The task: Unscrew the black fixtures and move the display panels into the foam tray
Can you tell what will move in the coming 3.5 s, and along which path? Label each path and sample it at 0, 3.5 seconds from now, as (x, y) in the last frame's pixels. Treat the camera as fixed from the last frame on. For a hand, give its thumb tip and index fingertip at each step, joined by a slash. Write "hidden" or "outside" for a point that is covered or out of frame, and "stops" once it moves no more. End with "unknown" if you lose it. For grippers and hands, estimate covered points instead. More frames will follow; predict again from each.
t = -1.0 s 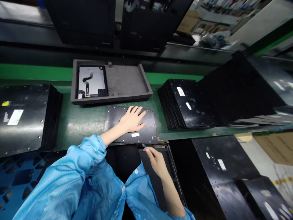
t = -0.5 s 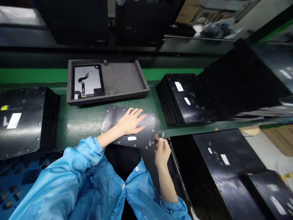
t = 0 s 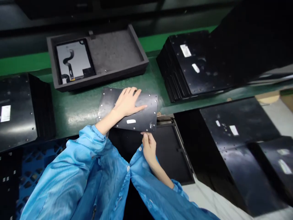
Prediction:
black fixture with white labels: (128, 110) (139, 111)
left hand: (147, 106)/(142, 91) (139, 107)/(138, 102)

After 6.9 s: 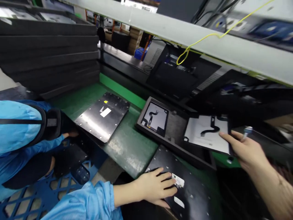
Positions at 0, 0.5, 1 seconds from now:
display panel with ribbon cable: hidden (214, 142) (224, 144)
small screwdriver: hidden (245, 141) (251, 138)

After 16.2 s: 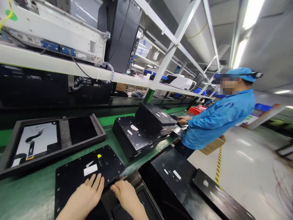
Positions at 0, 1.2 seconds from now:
left hand: (92, 188)/(104, 179) (88, 173)/(96, 165)
right hand: (112, 185)/(115, 195) (99, 192)/(92, 170)

